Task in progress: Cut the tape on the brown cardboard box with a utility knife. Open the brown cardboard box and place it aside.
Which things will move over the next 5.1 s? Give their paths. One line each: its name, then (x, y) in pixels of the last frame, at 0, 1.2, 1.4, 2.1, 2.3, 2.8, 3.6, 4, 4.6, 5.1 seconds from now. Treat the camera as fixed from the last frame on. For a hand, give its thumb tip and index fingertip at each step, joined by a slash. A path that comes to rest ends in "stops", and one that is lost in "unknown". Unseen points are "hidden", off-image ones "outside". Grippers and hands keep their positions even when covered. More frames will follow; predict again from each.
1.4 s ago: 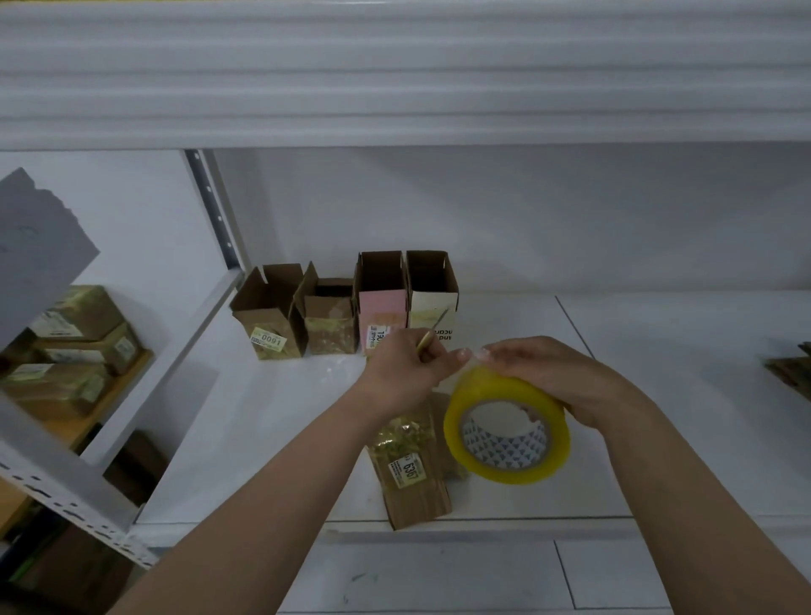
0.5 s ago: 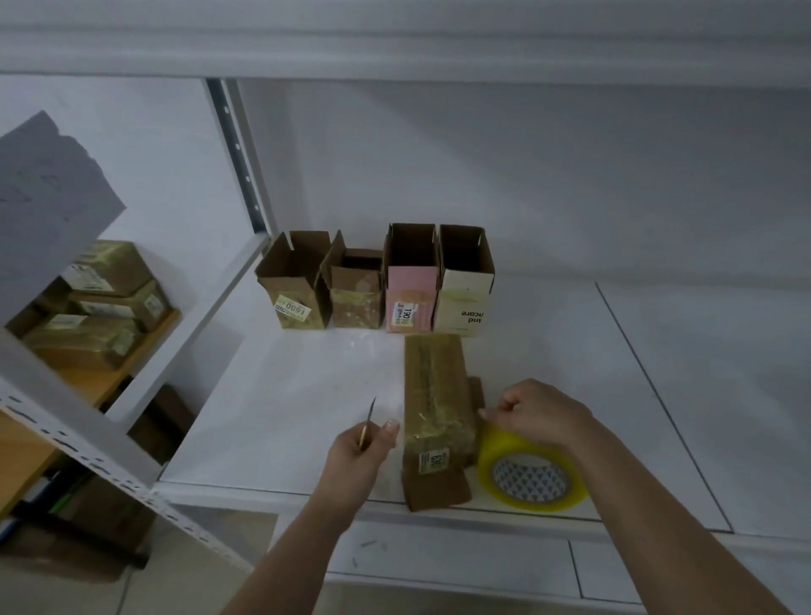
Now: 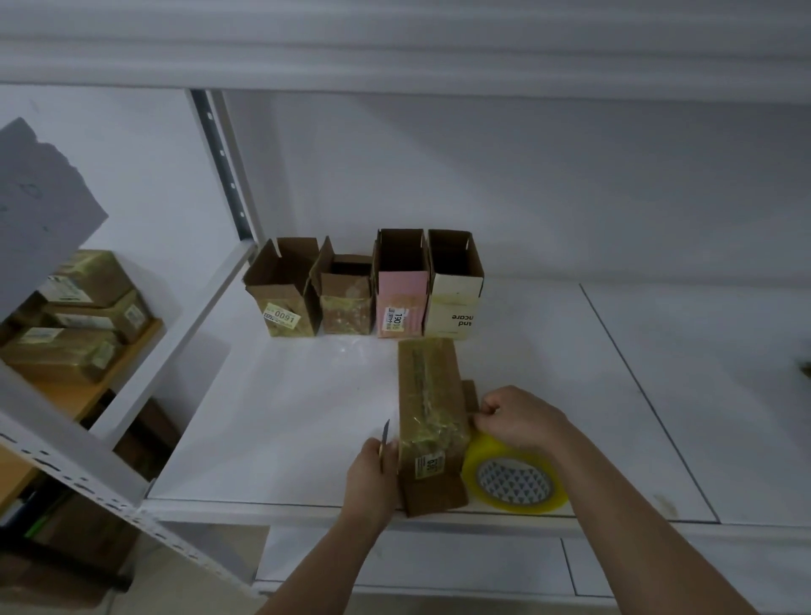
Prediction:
yellow tape roll: (514, 473) (557, 477) (559, 481) (574, 502) (572, 503) (565, 478) (567, 418) (608, 458) (598, 467) (598, 467)
yellow utility knife: (383, 449) (461, 416) (472, 429) (448, 380) (465, 393) (477, 376) (505, 392) (336, 387) (310, 436) (310, 436)
left hand: (389, 437)/(393, 457) (470, 405)/(456, 443) (480, 417)/(456, 453) (458, 371)/(453, 408) (471, 414)/(451, 405) (534, 378)/(489, 402) (540, 399)/(538, 413) (350, 379)/(340, 390) (414, 423)/(415, 403) (416, 448)/(387, 399)
right hand: (468, 413)/(485, 428) (499, 426)/(494, 426) (501, 424)/(494, 425) (536, 423)/(524, 430) (533, 423)/(523, 431) (532, 395)/(518, 400) (560, 373)/(550, 371) (576, 428)/(587, 402) (431, 432)/(428, 393) (442, 442)/(449, 407)

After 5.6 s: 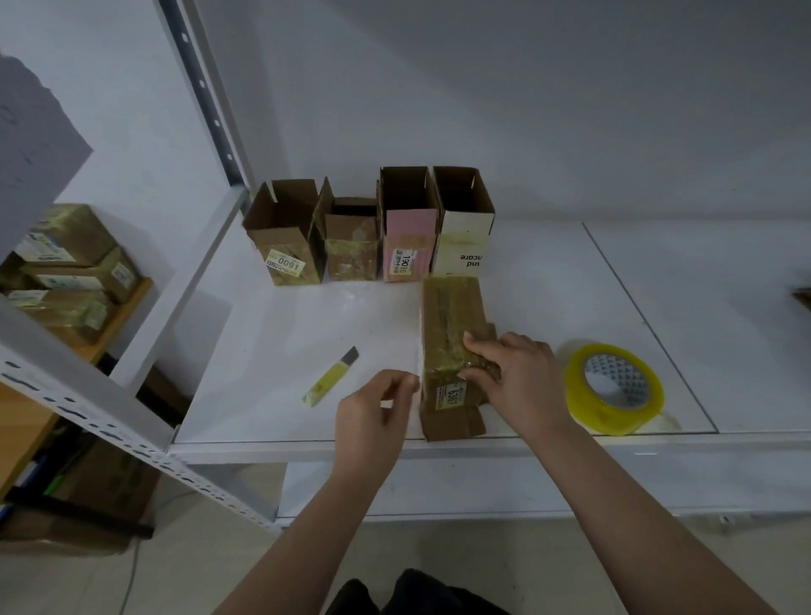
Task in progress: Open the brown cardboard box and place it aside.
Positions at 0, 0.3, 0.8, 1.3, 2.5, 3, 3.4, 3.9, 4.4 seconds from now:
small narrow brown cardboard box: (454, 355) (453, 354) (455, 352) (456, 353) (458, 352) (454, 348) (452, 342) (463, 334) (474, 342)
left hand: (413, 379)/(415, 380) (432, 380)/(419, 370) (442, 382)/(419, 343) (453, 366)/(458, 326) (449, 369)/(458, 331) (500, 345)/(437, 311) (474, 342)/(465, 296) (442, 305)/(457, 309) (472, 371)/(465, 324)
right hand: (461, 376)/(468, 339) (460, 375)/(467, 339) (458, 373)/(466, 339) (476, 370)/(499, 402) (487, 354)/(511, 354) (512, 325)/(508, 295) (471, 351)/(467, 266) (479, 311)/(474, 313) (477, 363)/(487, 309)

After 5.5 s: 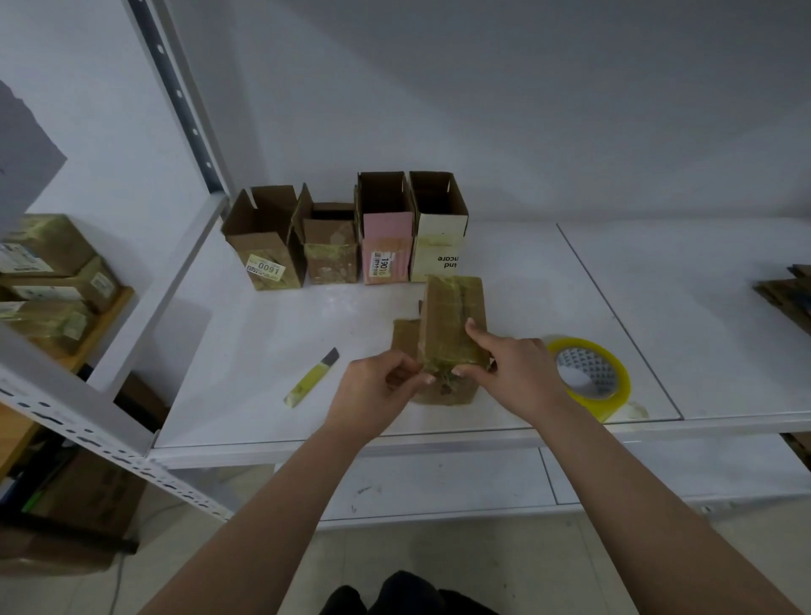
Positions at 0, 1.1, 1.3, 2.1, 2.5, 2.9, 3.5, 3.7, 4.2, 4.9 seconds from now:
small narrow brown cardboard box: (451, 339) (450, 339) (450, 339) (451, 340) (451, 339) (452, 336) (468, 298) (460, 314) (461, 347) (489, 309)
left hand: (427, 375)/(419, 377) (445, 366)/(453, 316) (448, 367)/(452, 316) (445, 372)/(450, 322) (445, 369)/(451, 320) (507, 337)/(455, 292) (409, 284)/(431, 277) (404, 318)/(401, 313) (419, 309)/(430, 281) (453, 318)/(463, 273)
right hand: (452, 357)/(465, 308) (460, 366)/(473, 311) (465, 368)/(489, 380) (468, 369)/(494, 378) (483, 346)/(491, 337) (518, 351)/(499, 323) (516, 322)/(502, 316) (516, 322)/(514, 301) (498, 339)/(477, 332) (494, 330)/(507, 288)

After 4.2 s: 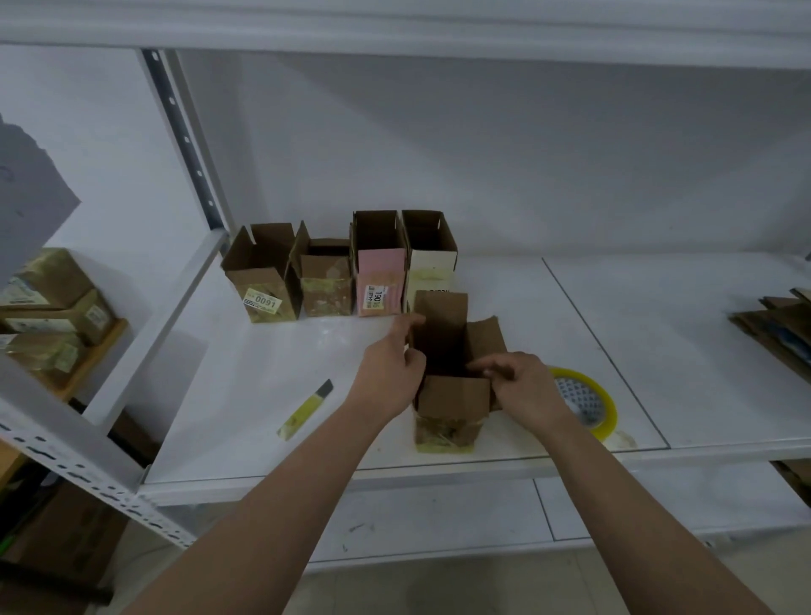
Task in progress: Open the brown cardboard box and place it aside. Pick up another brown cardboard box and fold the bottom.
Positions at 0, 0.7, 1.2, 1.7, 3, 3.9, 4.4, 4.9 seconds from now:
small narrow brown cardboard box: (452, 378) (479, 341) (506, 298) (475, 268) stops
left hand: (411, 341)/(422, 314) (444, 350)/(453, 306) (456, 278)/(464, 265) (427, 285)/(430, 263) (534, 352)/(537, 326) outside outside outside
right hand: (487, 370)/(467, 363) (482, 362)/(495, 321) (513, 302)/(509, 293) (500, 266)/(493, 268) (578, 375)/(592, 339) outside outside outside

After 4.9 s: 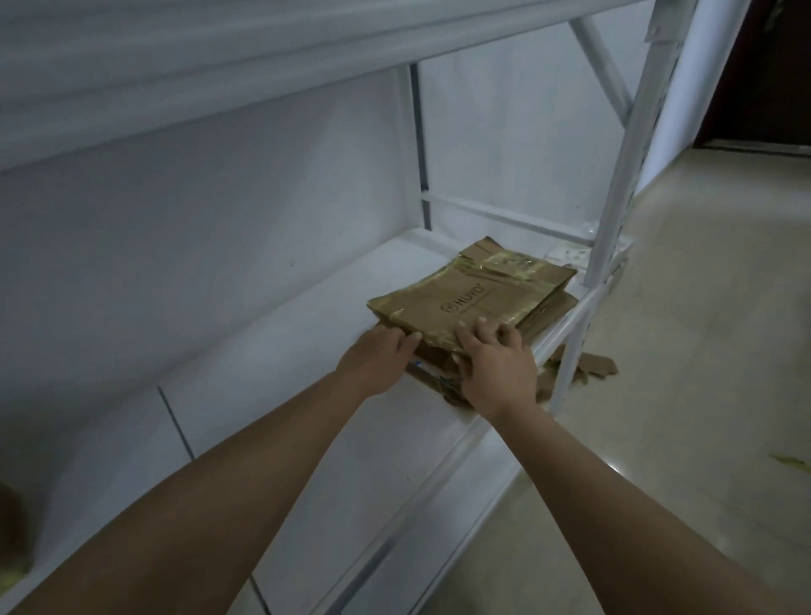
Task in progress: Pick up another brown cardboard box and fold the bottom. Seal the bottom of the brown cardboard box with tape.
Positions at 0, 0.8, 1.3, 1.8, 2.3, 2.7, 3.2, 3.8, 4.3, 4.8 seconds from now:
brown HUYO cardboard box: (470, 295) (436, 329) (282, 489) outside outside outside outside outside outside outside
left hand: (417, 330)/(402, 357) (304, 342)/(323, 338) outside unknown
right hand: (456, 352)/(459, 320) (531, 389)/(548, 353) (437, 459)/(453, 431) outside outside outside outside outside outside outside

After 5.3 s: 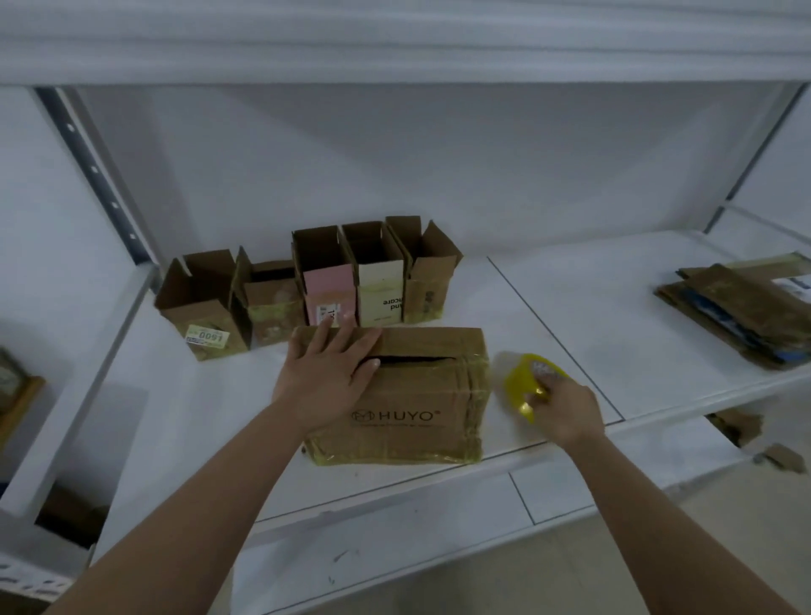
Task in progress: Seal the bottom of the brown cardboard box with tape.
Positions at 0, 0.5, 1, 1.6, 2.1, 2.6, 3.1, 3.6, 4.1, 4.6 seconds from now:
yellow tape roll: (537, 388) (404, 337) (375, 348) (425, 340) (374, 333) (365, 333) (365, 333) (367, 333) (372, 330) (416, 328)
brown HUYO cardboard box: (393, 394) (392, 400) (387, 404) (387, 404) (387, 404) (387, 404) (378, 396) (373, 393) (383, 398) (394, 398)
left hand: (375, 353)/(379, 318) (343, 335)/(361, 298) (318, 307)/(348, 326) (297, 303)/(326, 310) (243, 326)/(280, 315) (270, 346)/(292, 343) (289, 351)/(324, 367) (273, 342)/(282, 349) (377, 383)/(342, 291) (380, 385)/(348, 312)
right hand: (527, 389)/(531, 373) (387, 307)/(394, 330) (326, 331)/(377, 354) (344, 310)/(403, 319) (321, 300)/(340, 314) (314, 291)/(336, 300) (323, 291)/(332, 294) (322, 292)/(332, 298) (372, 271)/(368, 292) (373, 271)/(406, 305)

